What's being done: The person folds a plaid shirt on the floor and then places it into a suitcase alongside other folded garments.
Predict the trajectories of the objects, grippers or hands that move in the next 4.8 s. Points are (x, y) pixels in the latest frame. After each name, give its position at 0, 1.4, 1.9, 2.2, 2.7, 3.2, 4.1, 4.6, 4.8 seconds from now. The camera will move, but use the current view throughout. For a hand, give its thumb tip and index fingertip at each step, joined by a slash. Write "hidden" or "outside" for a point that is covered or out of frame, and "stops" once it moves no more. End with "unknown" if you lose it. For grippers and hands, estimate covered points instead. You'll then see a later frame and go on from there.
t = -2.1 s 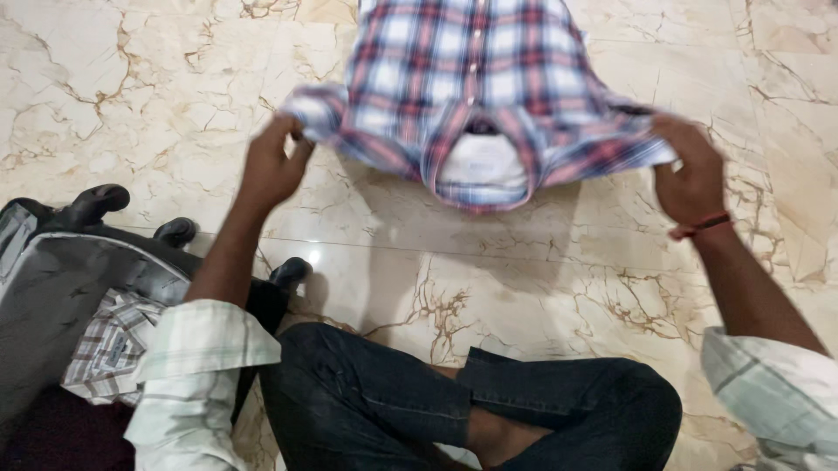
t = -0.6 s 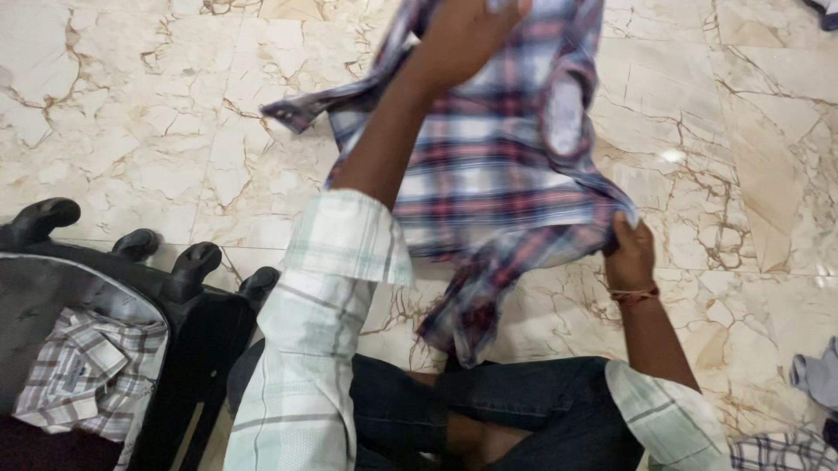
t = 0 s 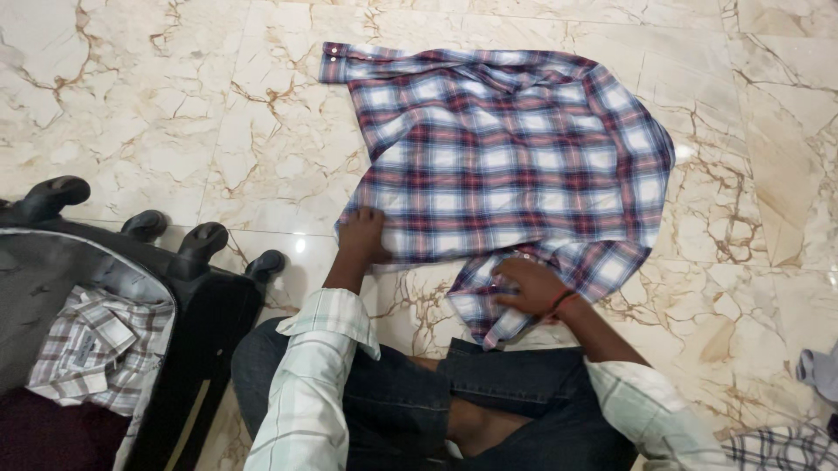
red, blue and white plaid shirt: (504, 170) (506, 166) (499, 159) (488, 151) (490, 153) (501, 157) (494, 159) (489, 158) (496, 168)
left hand: (387, 261)/(382, 218) (409, 223)/(407, 224) (366, 167)/(376, 167) (337, 131)/(337, 126) (353, 166)/(335, 170) (337, 185)/(330, 181) (330, 198)/(321, 196) (337, 191)/(324, 185) (330, 183)/(324, 183)
right hand: (502, 299)/(499, 271) (401, 240)/(403, 198) (393, 245)/(386, 215) (402, 247)/(388, 225) (393, 255)/(380, 237) (390, 291)/(381, 264) (399, 296)/(391, 270) (412, 277)/(408, 255) (420, 263)/(421, 245)

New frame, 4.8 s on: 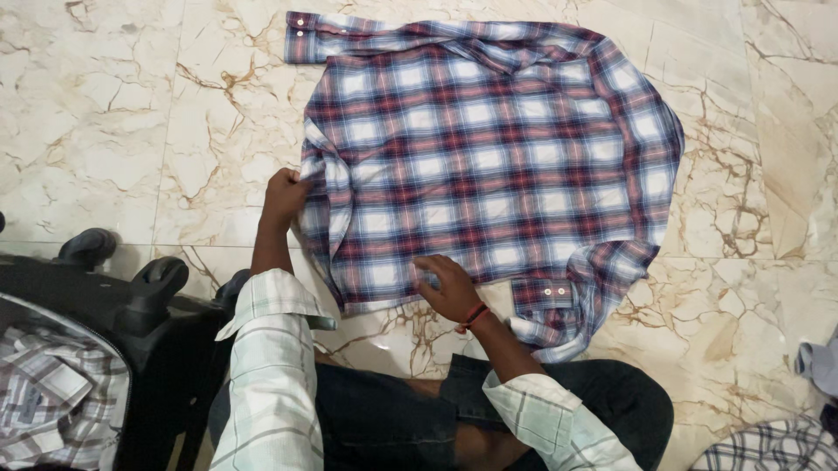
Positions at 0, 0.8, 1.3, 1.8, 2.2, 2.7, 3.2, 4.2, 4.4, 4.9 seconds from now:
red, blue and white plaid shirt: (491, 167) (489, 166) (478, 168) (482, 169) (484, 178) (480, 191) (478, 190) (478, 170) stops
left hand: (307, 186)/(300, 185) (283, 202)/(273, 200) (338, 215)/(316, 196) (390, 300)/(377, 267) (371, 290)/(364, 280) (338, 298)/(330, 295) (403, 294)/(396, 277) (439, 233)/(432, 204) (433, 225)/(413, 193) (376, 197)/(343, 178)
right hand: (415, 284)/(415, 263) (437, 259)/(437, 241) (456, 258)/(457, 242) (479, 265)/(481, 253) (510, 280)/(514, 269) (533, 290)/(537, 281) (547, 346)/(546, 325) (448, 232)/(449, 204) (443, 227)/(452, 194) (569, 200)/(598, 182)

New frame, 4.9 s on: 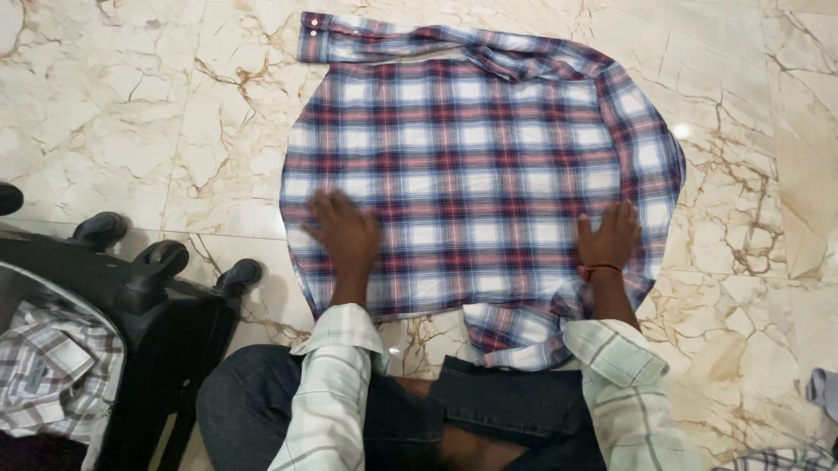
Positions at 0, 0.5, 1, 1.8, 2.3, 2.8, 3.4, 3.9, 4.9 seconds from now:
red, blue and white plaid shirt: (478, 186) (478, 186) (478, 186) (489, 209) (486, 223) (484, 214) (486, 207) (482, 205) (468, 244)
left hand: (375, 210)/(343, 190) (389, 202)/(361, 175) (333, 208)/(294, 191) (390, 303)/(384, 295) (373, 311)/(372, 295) (357, 312)/(357, 305) (346, 307)/(350, 296) (343, 311)/(347, 296) (285, 314)/(288, 301)
right hand: (572, 215)/(603, 198) (491, 195)/(513, 166) (590, 227)/(618, 204) (578, 331)/(565, 327) (619, 367)/(608, 355) (653, 291)/(653, 284) (581, 342)/(585, 272) (584, 306)/(585, 289) (590, 380)/(585, 353)

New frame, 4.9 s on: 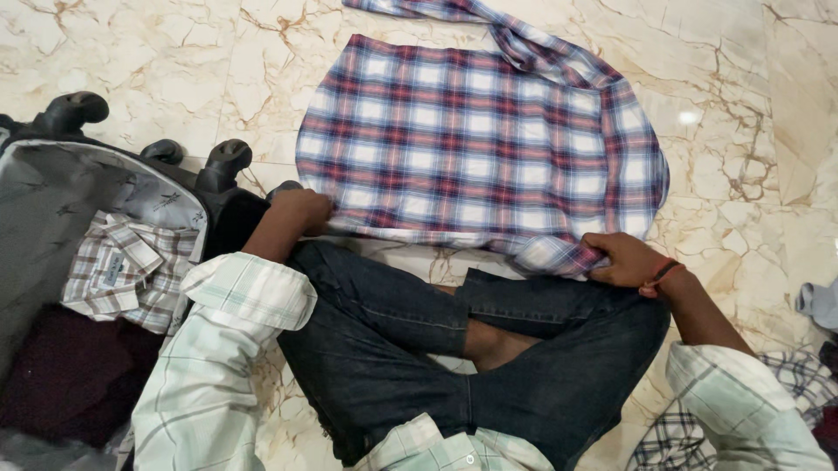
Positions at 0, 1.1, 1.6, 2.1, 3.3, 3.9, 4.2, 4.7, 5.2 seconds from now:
red, blue and white plaid shirt: (482, 144) (480, 134) (478, 109) (481, 107) (487, 121) (483, 109) stops
left hand: (319, 223)/(320, 216) (301, 208)/(311, 200) (309, 119)/(312, 113) (326, 126)/(304, 102) (311, 166)/(301, 167) (322, 142)/(301, 145) (338, 122)/(320, 119) (324, 113)/(314, 117) (319, 102)/(315, 107)
right hand: (591, 276)/(586, 256) (728, 325)/(746, 319) (709, 161)/(721, 153) (666, 58)/(670, 47) (689, 6)/outside (611, 76)/(624, 66) (642, 3)/outside (591, 130)/(614, 121) (616, 112)/(621, 115)

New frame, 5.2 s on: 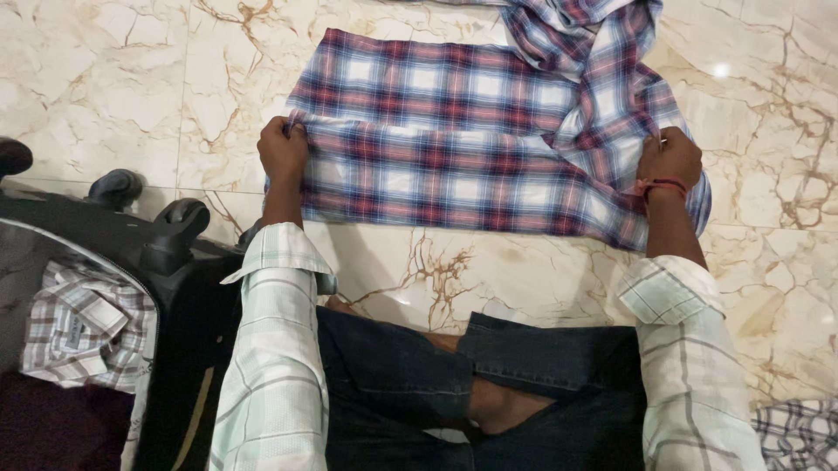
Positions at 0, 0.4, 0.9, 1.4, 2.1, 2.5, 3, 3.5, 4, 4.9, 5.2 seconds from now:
left hand: (299, 126)/(294, 130) (357, 134)/(338, 101) (438, 178)/(415, 147) (368, 167)/(334, 146) (411, 170)/(373, 143) (481, 215)/(477, 182) (481, 213)/(472, 177) (397, 167)/(369, 141) (488, 208)/(485, 179) (486, 213)/(482, 184) (446, 194)/(421, 164)
right hand: (649, 139)/(654, 141) (584, 151)/(606, 130) (476, 187)/(489, 158) (558, 193)/(594, 174) (585, 190)/(632, 179) (486, 209)/(494, 183) (487, 207)/(495, 183) (486, 209)/(494, 184) (491, 208)/(496, 182) (492, 207)/(496, 183) (496, 204)/(516, 179)

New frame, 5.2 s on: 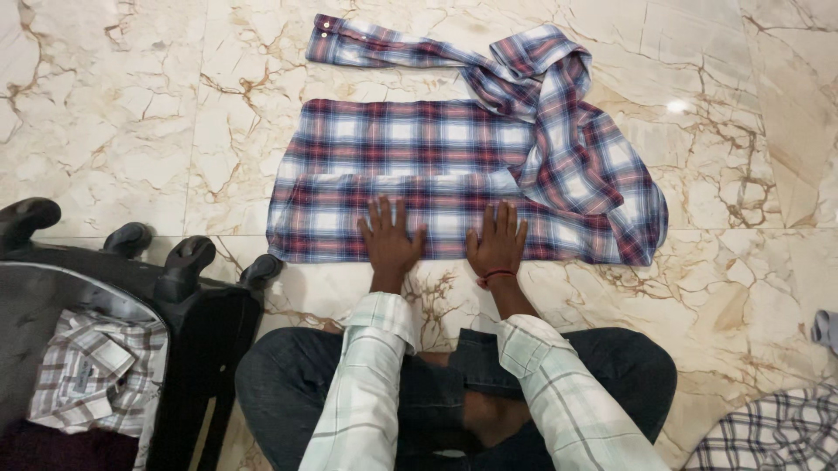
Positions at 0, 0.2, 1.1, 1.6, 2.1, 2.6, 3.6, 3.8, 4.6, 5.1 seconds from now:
left hand: (424, 223)/(399, 197) (385, 219)/(351, 199) (465, 288)/(462, 255) (474, 375)/(470, 329) (461, 458)/(462, 410) (476, 434)/(478, 396) (427, 298)/(419, 266) (427, 299)/(418, 266) (412, 255)/(385, 225) (395, 246)/(371, 230)
right hand: (471, 230)/(488, 205) (469, 231)/(502, 207) (464, 273)/(471, 251) (462, 294)/(469, 262) (462, 310)/(467, 270) (472, 287)/(469, 266) (459, 294)/(471, 270) (457, 289)/(473, 274) (567, 243)/(588, 214) (597, 243)/(609, 246)

